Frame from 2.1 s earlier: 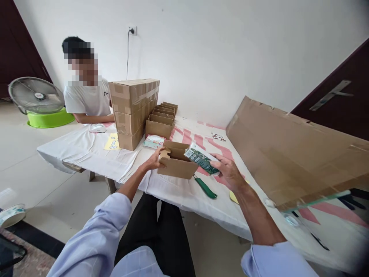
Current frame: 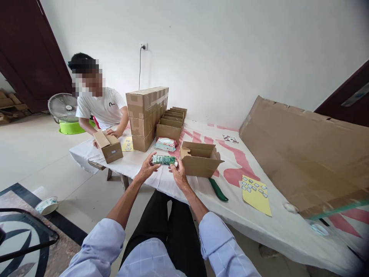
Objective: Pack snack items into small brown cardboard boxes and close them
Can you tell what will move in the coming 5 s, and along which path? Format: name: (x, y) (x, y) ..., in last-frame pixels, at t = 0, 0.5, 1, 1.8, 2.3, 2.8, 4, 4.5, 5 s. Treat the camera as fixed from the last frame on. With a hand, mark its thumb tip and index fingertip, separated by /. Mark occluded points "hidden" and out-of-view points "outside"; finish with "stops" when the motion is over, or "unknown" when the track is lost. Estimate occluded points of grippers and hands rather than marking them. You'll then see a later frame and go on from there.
green and white snack carton: (164, 160) (165, 154) (169, 152) (165, 161) (162, 166) (163, 165) (170, 179) stops
left hand: (162, 165)/(157, 153) (160, 160)/(156, 144) (162, 159)/(157, 139) (160, 167)/(155, 151) (157, 172)/(154, 157) (159, 168)/(156, 154) (166, 185)/(166, 173) stops
right hand: (169, 164)/(172, 157) (171, 159)/(174, 150) (176, 159)/(181, 146) (171, 167)/(175, 157) (169, 171)/(171, 162) (171, 172)/(175, 162) (174, 185)/(176, 173) stops

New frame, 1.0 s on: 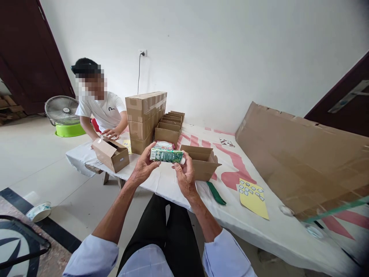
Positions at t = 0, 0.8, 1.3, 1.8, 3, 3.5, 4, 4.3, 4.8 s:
green and white snack carton: (167, 155) (163, 165) (160, 170) (162, 168) (168, 183) stops
left hand: (161, 162)/(156, 142) (158, 170)/(154, 154) (156, 175)/(152, 161) (157, 171)/(154, 157) (165, 189)/(164, 177) stops
right hand: (175, 162)/(180, 150) (170, 170)/(173, 160) (167, 174)/(169, 165) (169, 175)/(173, 165) (173, 188)/(174, 177) stops

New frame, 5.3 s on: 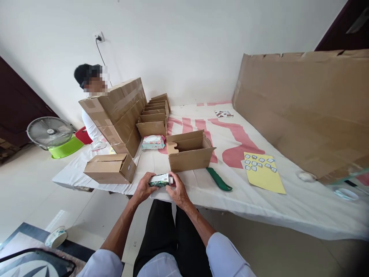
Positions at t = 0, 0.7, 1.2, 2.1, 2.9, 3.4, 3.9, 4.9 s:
open brown cardboard box: (190, 152) (190, 152) (190, 152) (151, 150) (151, 146) (148, 146) (150, 140) (153, 130)
green and white snack carton: (160, 180) (159, 180) (158, 183) (157, 178) (183, 160) (179, 163) (178, 166) (177, 167)
left hand: (156, 187)/(156, 177) (157, 186)/(156, 174) (157, 188)/(157, 177) (155, 184)/(156, 174) (158, 158)/(155, 165) (157, 156)/(153, 162) (157, 150)/(153, 156) (161, 141)/(158, 145)
right hand: (167, 186)/(167, 172) (169, 185)/(166, 174) (201, 165)/(212, 156) (165, 157)/(166, 149) (184, 166)/(185, 158) (181, 169)/(181, 160) (181, 172)/(180, 163) (182, 174)/(181, 162)

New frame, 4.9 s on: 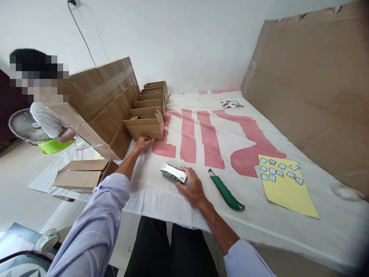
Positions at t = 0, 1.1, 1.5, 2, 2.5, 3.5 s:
green and white snack carton: (174, 173) (151, 140) (152, 141) (147, 143) stops
closed brown cardboard box: (84, 175) (84, 175) (84, 175) (84, 175) (102, 179) (122, 181)
left hand: (155, 139)/(151, 144) (148, 146)/(149, 137) (148, 145)/(150, 138) (112, 153)/(110, 145) (81, 171)/(85, 169) (99, 174)/(103, 164)
right hand: (179, 181)/(179, 167) (179, 177)/(180, 167) (179, 178)/(178, 169) (179, 176)/(178, 171) (167, 180)/(167, 167) (149, 192)/(146, 179)

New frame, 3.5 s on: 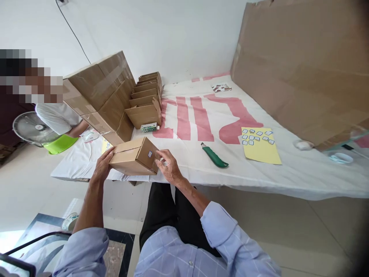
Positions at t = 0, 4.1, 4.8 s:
closed brown cardboard box: (134, 156) hidden (142, 160)
small blue-edged white sticker: (150, 154) (257, 144) (256, 144)
right hand: (156, 161)/(152, 152) (260, 144)/(254, 146) (253, 142)/(253, 142)

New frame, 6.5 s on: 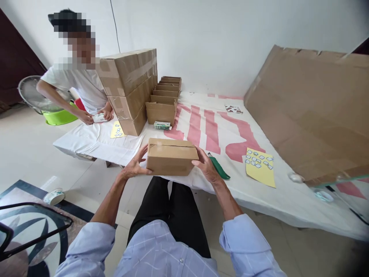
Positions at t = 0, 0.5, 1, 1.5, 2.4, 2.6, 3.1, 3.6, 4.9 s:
closed brown cardboard box: (171, 156) (179, 154) (182, 154) (185, 154) stops
small blue-edged white sticker: hidden (165, 148) (165, 148) (186, 152) stops
left hand: (153, 171)/(149, 143) (172, 170)/(160, 141) (183, 171)/(174, 143) (188, 174)/(178, 146) stops
right hand: (191, 160)/(189, 144) (207, 158)/(204, 149) (184, 149)/(182, 150) (185, 150)/(182, 149) (187, 149)/(183, 150) stops

